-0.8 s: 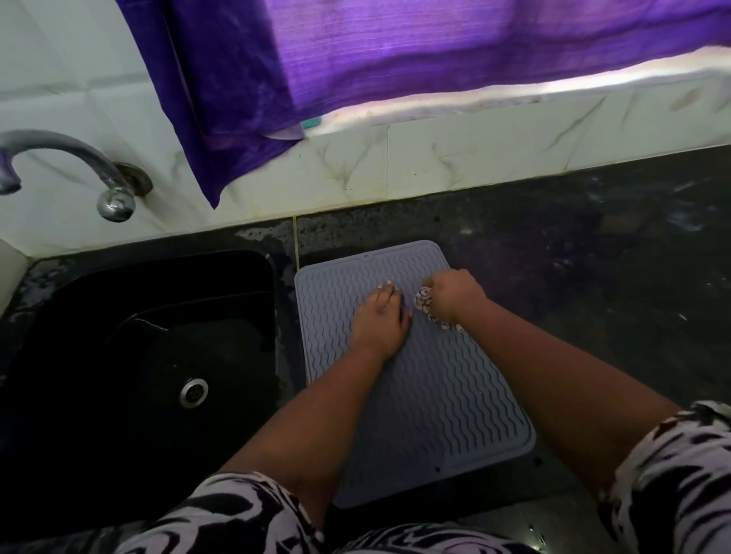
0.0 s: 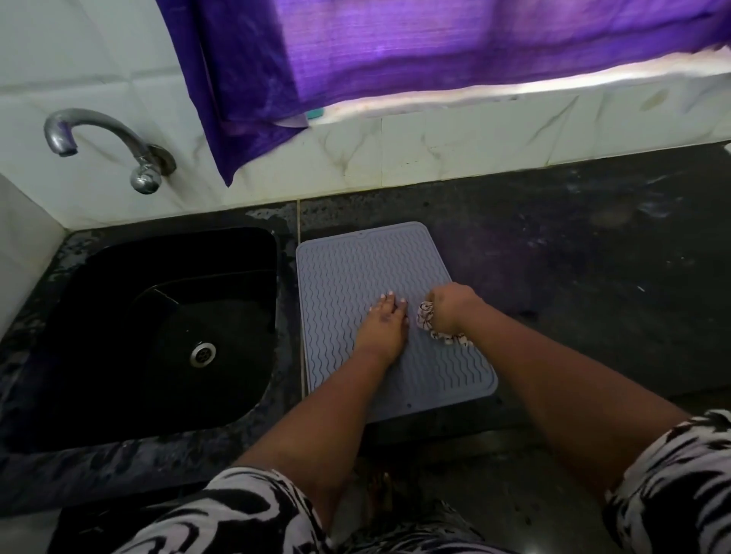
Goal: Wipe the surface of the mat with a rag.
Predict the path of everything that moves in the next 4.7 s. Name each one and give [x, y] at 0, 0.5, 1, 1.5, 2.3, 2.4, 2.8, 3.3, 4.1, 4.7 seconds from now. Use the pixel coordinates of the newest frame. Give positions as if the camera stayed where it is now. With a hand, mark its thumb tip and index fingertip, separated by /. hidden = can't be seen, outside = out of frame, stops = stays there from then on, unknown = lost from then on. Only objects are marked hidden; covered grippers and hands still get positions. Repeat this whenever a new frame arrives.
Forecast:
checkered white rag: [435, 323] [444, 341] [466, 395] [459, 290] [421, 244] [428, 260] [426, 255] [464, 311] [478, 343] [496, 392]
left hand: [406, 317]/[399, 296] [417, 342]/[404, 315] [420, 354]/[402, 322] [398, 285]/[393, 287] [405, 246]/[400, 222] [404, 247]/[400, 223] [414, 269]/[400, 245] [420, 272]/[407, 247] [440, 336]/[423, 303] [447, 352]/[428, 315]
right hand: [431, 321]/[431, 309] [442, 341]/[435, 327] [458, 388]/[453, 361] [445, 286]/[452, 278] [425, 244]/[423, 239] [435, 261]/[432, 260] [426, 255]/[425, 251] [454, 302]/[454, 304] [465, 333]/[467, 327] [486, 383]/[478, 355]

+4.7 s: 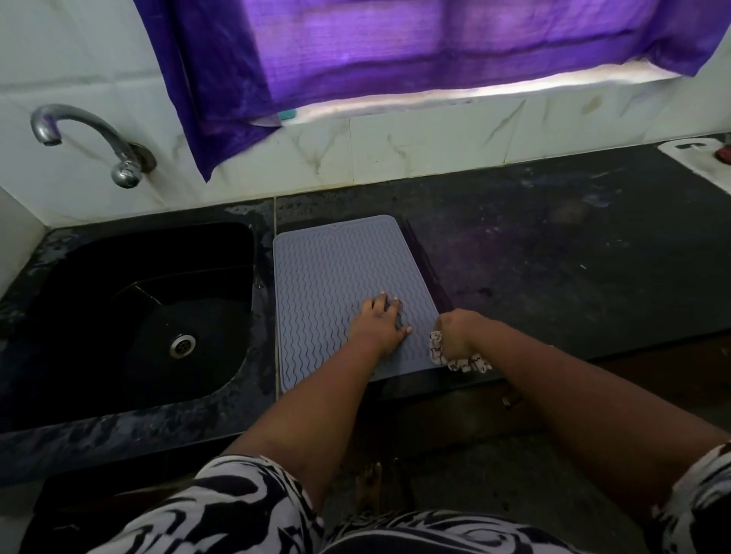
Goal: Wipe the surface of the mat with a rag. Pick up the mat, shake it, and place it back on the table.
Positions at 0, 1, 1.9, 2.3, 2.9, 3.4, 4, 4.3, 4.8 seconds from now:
gray ribbed silicone mat: [352, 297] [352, 297] [352, 297] [355, 297] [353, 299] [349, 289] [316, 138] [324, 166] [341, 269]
checkered white rag: [453, 356] [494, 297] [479, 300] stops
left hand: [410, 325]/[393, 293] [422, 316]/[404, 287] [358, 315]/[333, 299] [314, 363]/[267, 359] [316, 368]/[267, 358] [303, 320]/[308, 318] [241, 63]/[248, 53] [243, 115]/[246, 112] [276, 321]/[276, 330]
right hand: [444, 348]/[438, 326] [481, 296]/[493, 284] [431, 302]/[443, 292] [417, 335]/[449, 317] [434, 330]/[438, 325] [421, 314]/[410, 306] [353, 77]/[346, 67] [378, 116]/[380, 109] [418, 297]/[421, 298]

